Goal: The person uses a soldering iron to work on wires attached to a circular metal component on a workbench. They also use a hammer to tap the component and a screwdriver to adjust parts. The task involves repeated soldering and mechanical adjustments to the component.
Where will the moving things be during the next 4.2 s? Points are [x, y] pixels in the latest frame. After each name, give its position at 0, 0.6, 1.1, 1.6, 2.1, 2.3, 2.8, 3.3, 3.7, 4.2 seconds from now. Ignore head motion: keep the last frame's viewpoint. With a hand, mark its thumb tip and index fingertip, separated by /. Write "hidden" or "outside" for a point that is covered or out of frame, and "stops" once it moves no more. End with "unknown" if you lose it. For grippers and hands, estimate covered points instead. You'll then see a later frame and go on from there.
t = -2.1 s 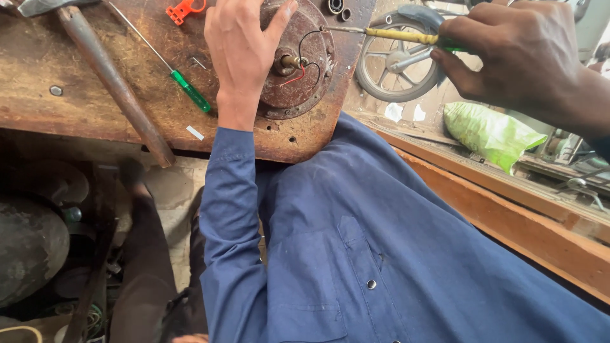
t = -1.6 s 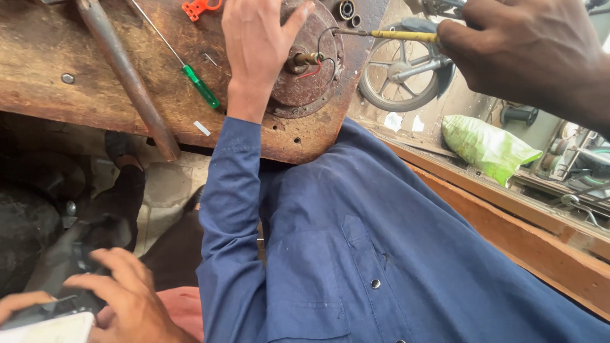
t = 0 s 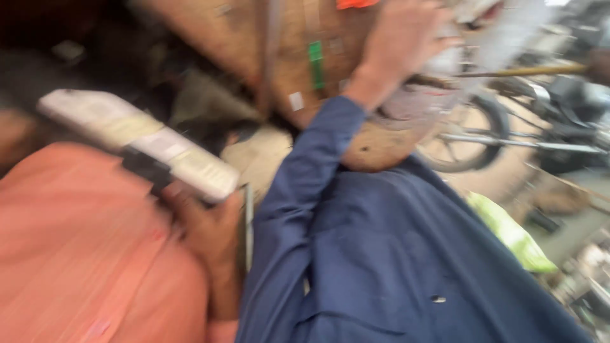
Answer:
round metal fan motor housing: [419, 84] [414, 79] [410, 80] stops
left hand: [466, 44]/[451, 15] [454, 40]/[437, 19] [451, 40]/[439, 13] [445, 41]/[430, 16] stops
right hand: [581, 76]/[590, 63] [596, 82]/[585, 62] [597, 76]/outside [587, 80]/[604, 69] [601, 84]/outside [605, 83]/outside [579, 91]/[609, 81] [589, 80]/outside [586, 80]/[609, 76] [571, 80]/outside

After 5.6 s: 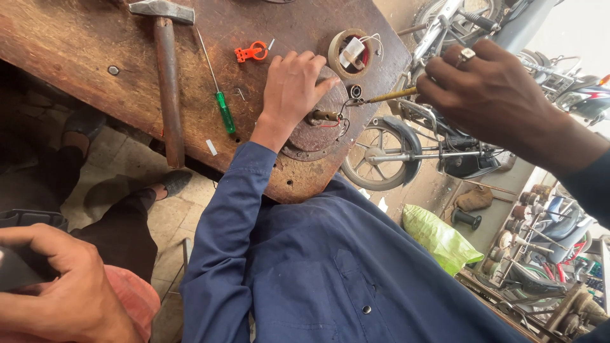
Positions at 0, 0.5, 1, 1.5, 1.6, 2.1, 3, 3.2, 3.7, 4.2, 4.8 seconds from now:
screwdriver with yellow-sleeved shaft: [400, 92] [402, 101] [403, 102] [401, 98] [402, 99] [402, 101] [399, 102] [398, 102] [399, 107] [395, 106] [393, 110]
right hand: [429, 88]/[435, 80] [428, 108]/[440, 88] [431, 104]/[440, 89] [435, 94]/[442, 81] [433, 95]/[441, 84] [434, 96]/[440, 88] [425, 107]/[437, 93] [426, 103]/[437, 93] [424, 118]/[435, 99] [423, 108]/[438, 104] [428, 114]/[436, 111]

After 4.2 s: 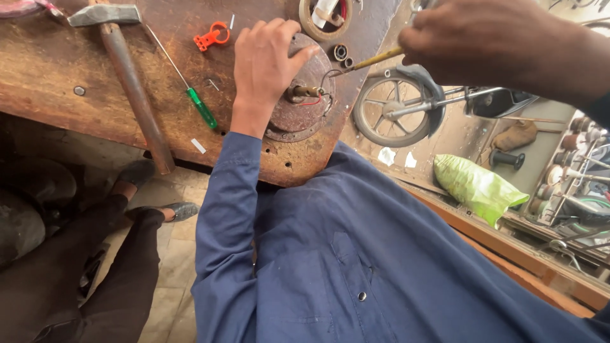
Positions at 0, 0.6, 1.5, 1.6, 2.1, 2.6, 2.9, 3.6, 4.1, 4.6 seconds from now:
screwdriver with yellow-sleeved shaft: [385, 55] [385, 60] [391, 64] [387, 59] [389, 65] [375, 86] [373, 79] [375, 49] [385, 49] [385, 53]
round metal fan motor housing: [293, 91] [293, 89] [290, 82] [288, 81] stops
left hand: [316, 48]/[294, 32] [317, 49]/[293, 31] [310, 40]/[287, 23] [292, 39]/[272, 24] [282, 50]/[250, 25] [283, 60]/[246, 35] [289, 56]/[251, 27] [286, 53]/[260, 25] [292, 51]/[257, 12] [294, 50]/[262, 11]
right hand: [418, 51]/[435, 42] [427, 57]/[435, 52] [403, 78]/[406, 50] [413, 71]/[412, 49] [409, 74]/[425, 48] [400, 85]/[419, 73] [417, 78]/[409, 63] [423, 58]/[420, 51] [433, 52]/[425, 46] [426, 53]/[415, 51]

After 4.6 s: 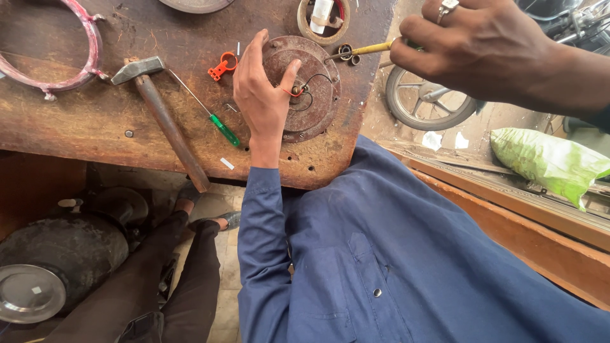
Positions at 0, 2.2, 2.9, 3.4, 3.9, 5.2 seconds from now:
screwdriver with yellow-sleeved shaft: [379, 47] [372, 30] [361, 48] [354, 46] [353, 35] hidden
left hand: [298, 60]/[263, 32] [304, 59]/[273, 30] [305, 57]/[277, 31] [304, 54]/[279, 30] [300, 45]/[275, 20] [299, 46]/[274, 22]
right hand: [421, 38]/[410, 39] [401, 17]/[418, 4] [412, 39]/[400, 26] [410, 33]/[370, 25] [405, 26]/[376, 15] [411, 5]/outside

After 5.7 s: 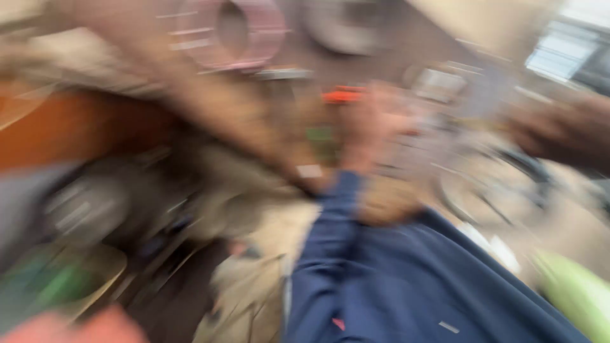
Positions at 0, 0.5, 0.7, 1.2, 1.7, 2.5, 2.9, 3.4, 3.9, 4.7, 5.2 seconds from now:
screwdriver with yellow-sleeved shaft: hidden hidden [488, 125] [485, 127] [495, 128] [489, 141] [443, 137] [497, 144] [472, 135] [481, 134] [488, 144]
round metal fan motor housing: [405, 148] [401, 134] [396, 129] [400, 133] [399, 135] [405, 137] [400, 139] stops
left hand: [422, 114]/[390, 99] [414, 97]/[383, 92] [418, 106]/[384, 99] [421, 114]/[386, 95] [421, 115]/[383, 97] [420, 120]/[386, 96] [412, 119]/[378, 95] [413, 120]/[380, 95] [414, 118]/[377, 93] [416, 119]/[378, 94] [421, 114]/[381, 88]

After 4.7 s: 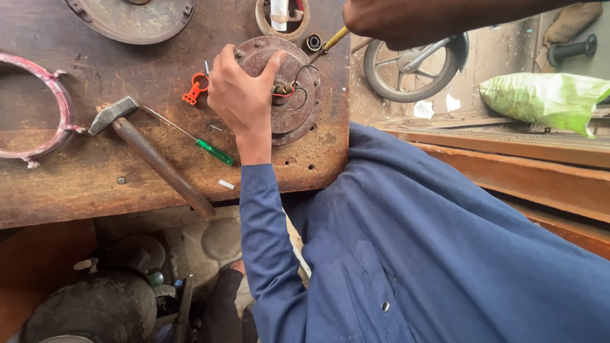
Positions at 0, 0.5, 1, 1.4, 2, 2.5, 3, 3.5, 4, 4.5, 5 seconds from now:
screwdriver with yellow-sleeved shaft: [338, 35] [350, 44] [263, 28] [228, 23] [238, 29] stops
round metal fan motor housing: [273, 91] [270, 97] [254, 99] [251, 92] [251, 92] [250, 90] [253, 92] [260, 88] [254, 88] [255, 90] [255, 94]
wooden-handled hammer: [158, 159] [158, 159] [158, 159] [143, 150] [337, 86] [351, 51] [337, 75] [332, 67] [340, 66] [333, 86] [341, 71]
left hand: [284, 54]/[230, 51] [282, 46]/[224, 44] [244, 73]/[199, 62] [184, 171]/[157, 184] [321, 156]/[315, 159] [288, 97]/[198, 84] [266, 70]/[203, 61] [252, 74]/[211, 51] [256, 75]/[221, 41] [276, 84]/[218, 62] [252, 81]/[225, 61]
right hand: [363, 77]/[359, 54] [342, 82]/[346, 61] [288, 27]/[283, 15] [265, 26]/[251, 17] [324, 138]/[304, 103] [335, 67]/[341, 66] [327, 68]/[317, 69] [327, 66]/[321, 50] [330, 68]/[324, 58] [328, 84]/[321, 73] [338, 77]/[333, 66]

